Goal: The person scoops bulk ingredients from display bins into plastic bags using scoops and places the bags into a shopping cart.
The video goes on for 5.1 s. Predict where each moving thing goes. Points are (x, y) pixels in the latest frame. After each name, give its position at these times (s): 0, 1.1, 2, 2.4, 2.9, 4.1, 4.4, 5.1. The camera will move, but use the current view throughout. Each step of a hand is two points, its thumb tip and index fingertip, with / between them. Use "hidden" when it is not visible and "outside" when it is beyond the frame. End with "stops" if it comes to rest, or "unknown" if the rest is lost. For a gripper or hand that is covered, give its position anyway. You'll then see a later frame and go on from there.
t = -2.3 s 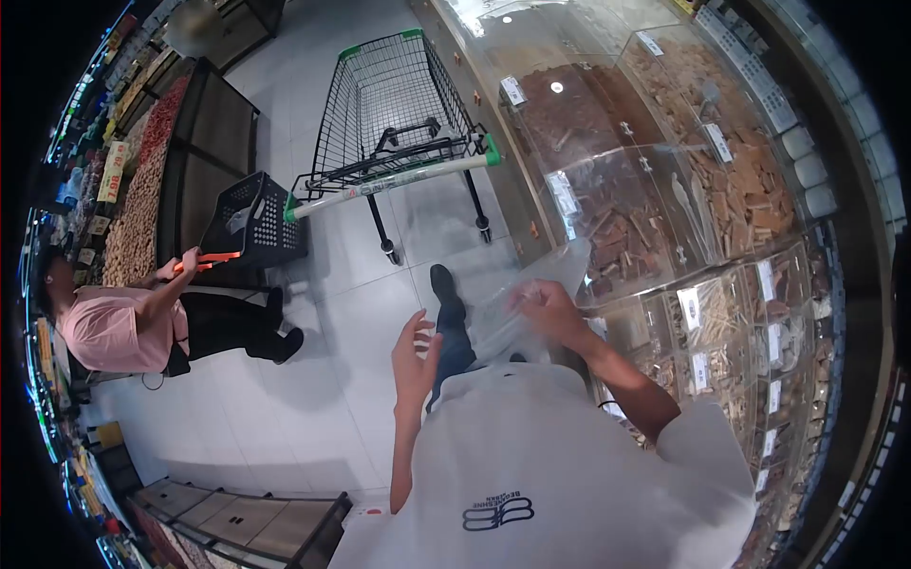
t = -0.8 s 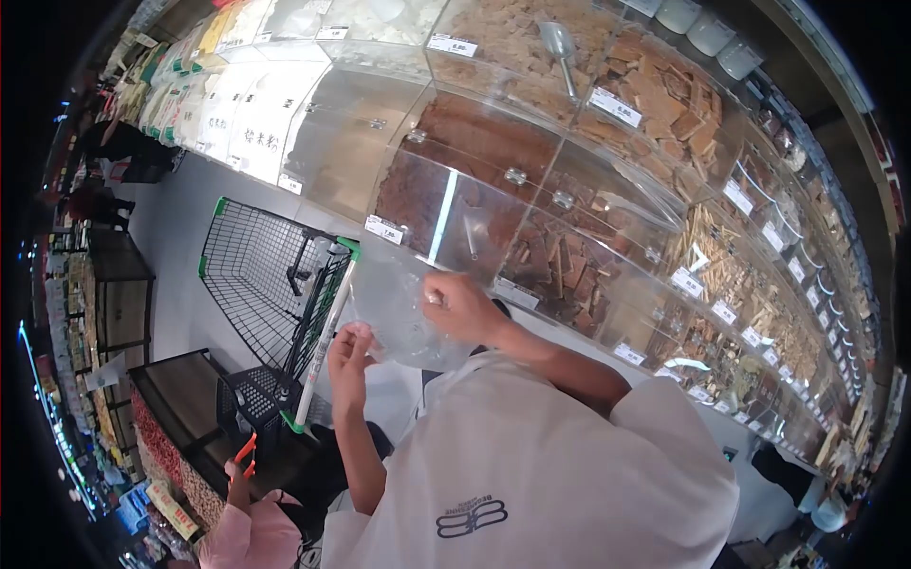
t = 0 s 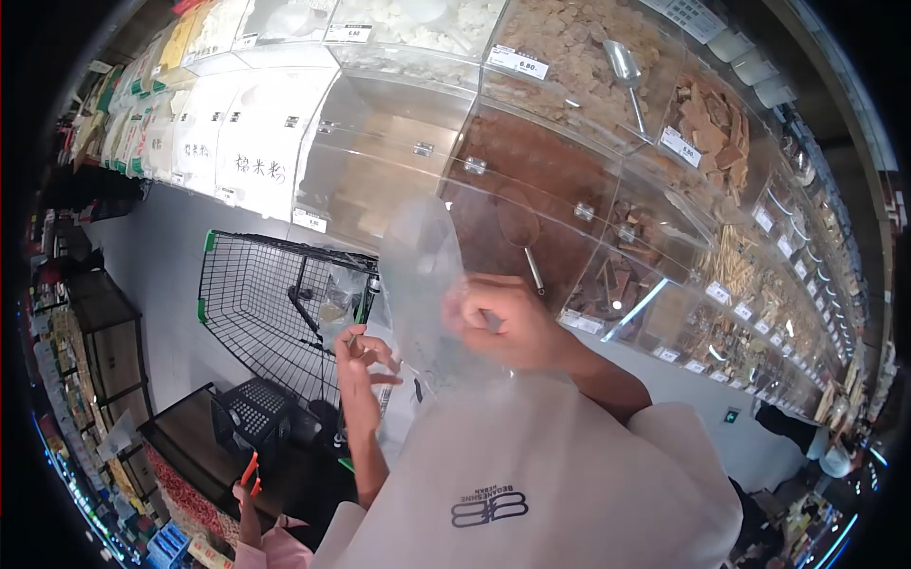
clear plastic bag: (427, 292) (544, 201) (549, 209) (536, 198) (511, 114) (498, 144) (500, 139) (546, 147)
metal scoop: (623, 71) (623, 71) (623, 71) (621, 68) (637, 69) (603, 85) (603, 76) (655, 107)
clear bin lid with price label: (576, 64) (589, 48) outside hidden hidden hidden hidden hidden
left hand: (370, 351)/(364, 328) (506, 218)/(500, 213) (497, 230)/(488, 221) (449, 203)/(443, 192) (486, 138)/(484, 121) (482, 146)/(482, 140) (487, 144)/(489, 135) (526, 142)/(534, 135)
right hand: (460, 328)/(487, 319) (602, 85)/(605, 67) outside (633, 106)/(643, 102) (660, 88)/(663, 86) (610, 92)/(612, 86) (609, 81)/(610, 76) (676, 129)/(676, 121)

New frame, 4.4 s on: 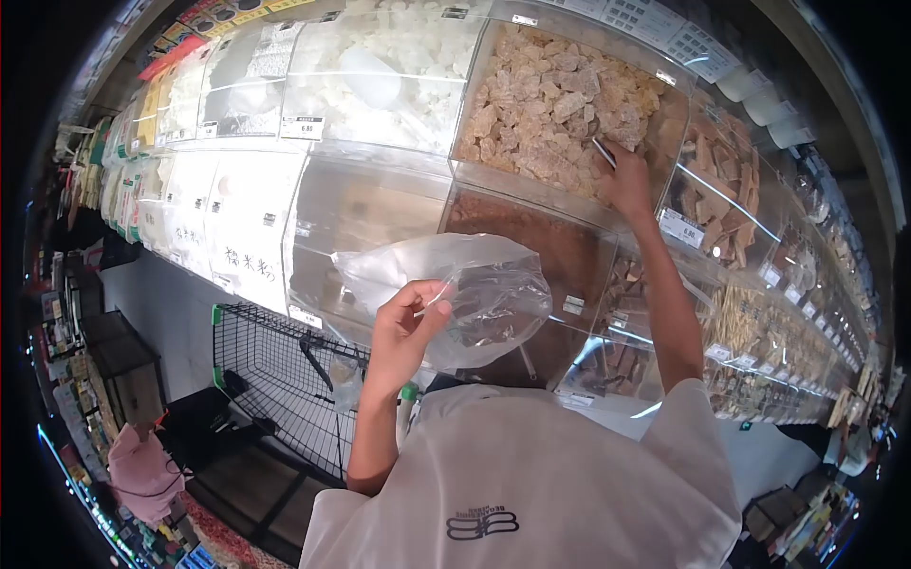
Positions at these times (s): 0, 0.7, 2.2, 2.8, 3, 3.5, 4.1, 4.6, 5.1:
clear plastic bag: (463, 294) (509, 317) (556, 284) (528, 269) (530, 269) (539, 269) (546, 275) (536, 283) (543, 272)
metal scoop: (594, 141) (653, 204) (600, 269) (586, 152) (576, 144) (573, 145) (607, 161) (589, 274) (639, 237)
left hand: (449, 306)/(452, 289) (485, 319)/(496, 300) (529, 258)/(542, 249) (506, 268)/(523, 262) (504, 267)/(523, 263) (508, 261)/(526, 257) (517, 254)/(536, 246) (521, 253)/(540, 236) (496, 245)/(515, 224)
right hand: (600, 155)/(601, 145) (673, 245)/(674, 229) (647, 308)/(647, 288) (601, 174)/(608, 178) (587, 167)/(593, 172) (580, 157)/(583, 152) (623, 186)/(625, 173) (630, 300)/(631, 280) (683, 274)/(682, 252)

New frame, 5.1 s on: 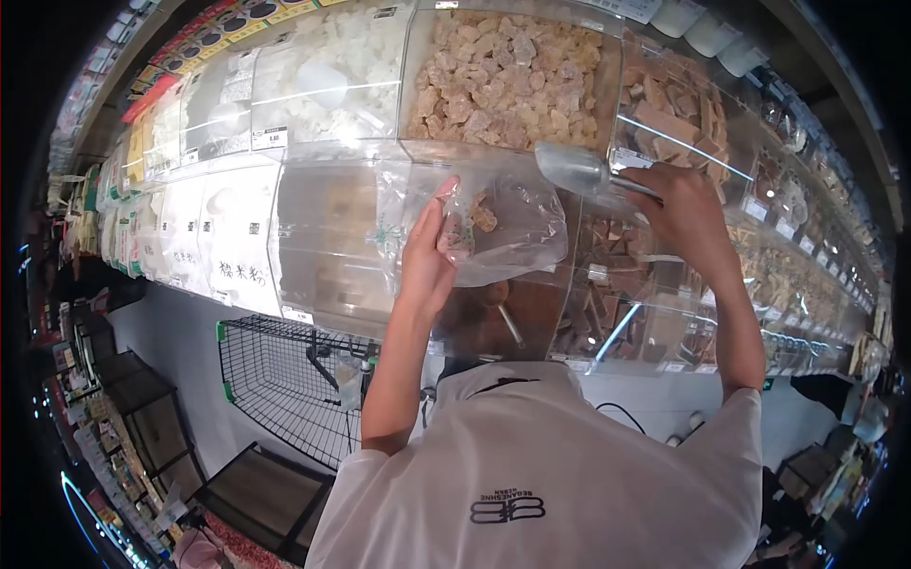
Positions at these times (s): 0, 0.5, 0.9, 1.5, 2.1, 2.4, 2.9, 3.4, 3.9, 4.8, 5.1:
clear plastic bag: (487, 220) (485, 221) (472, 219) (479, 225) (479, 226) (476, 224) (484, 226) (477, 221) (477, 218) (477, 232) (470, 231)
metal scoop: (581, 172) (556, 131) (509, 111) (526, 112) (516, 222) (551, 181) (560, 127) (547, 118) (529, 103) (507, 230) (531, 198)
left hand: (434, 199)/(454, 181) (439, 205)/(456, 190) (419, 214)/(441, 200) (428, 212)/(449, 197) (437, 200)/(460, 185) (425, 205)/(447, 188) (430, 207)/(449, 192) (417, 211)/(439, 198) (417, 203)/(439, 192) (425, 204)/(448, 187) (410, 210)/(431, 190)
right hand: (631, 196)/(626, 175) (582, 147)/(591, 150) (513, 126)/(520, 126) (537, 128)/(540, 115) (570, 234)/(559, 214) (610, 197)/(599, 175) (580, 144)/(587, 146) (547, 128)/(552, 125) (540, 115)/(541, 106) (561, 238)/(554, 221) (591, 210)/(578, 185)

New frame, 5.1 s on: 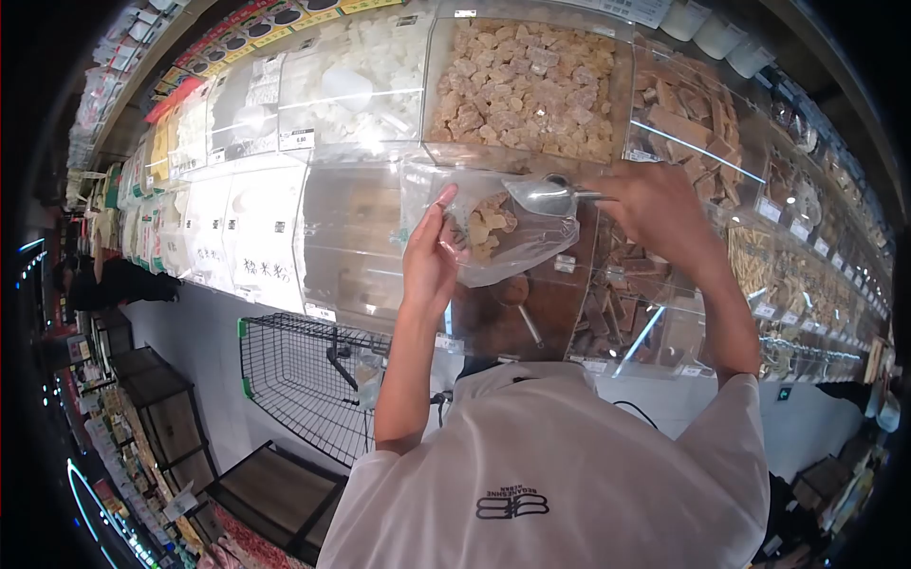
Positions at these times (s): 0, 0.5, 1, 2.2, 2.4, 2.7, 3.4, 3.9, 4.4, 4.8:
metal scoop: (548, 195) (531, 120) (515, 109) (530, 188) (600, 119) (600, 112) (536, 84) (523, 62) (534, 76) (548, 209)
right hand: (605, 206)/(593, 182) (556, 133)/(556, 134) (530, 123)/(530, 115) (585, 202)/(563, 181) (646, 143)/(634, 129) (615, 123)/(620, 120) (550, 108)/(550, 97) (519, 77)/(524, 67) (552, 105)/(557, 90) (601, 224)/(595, 204)

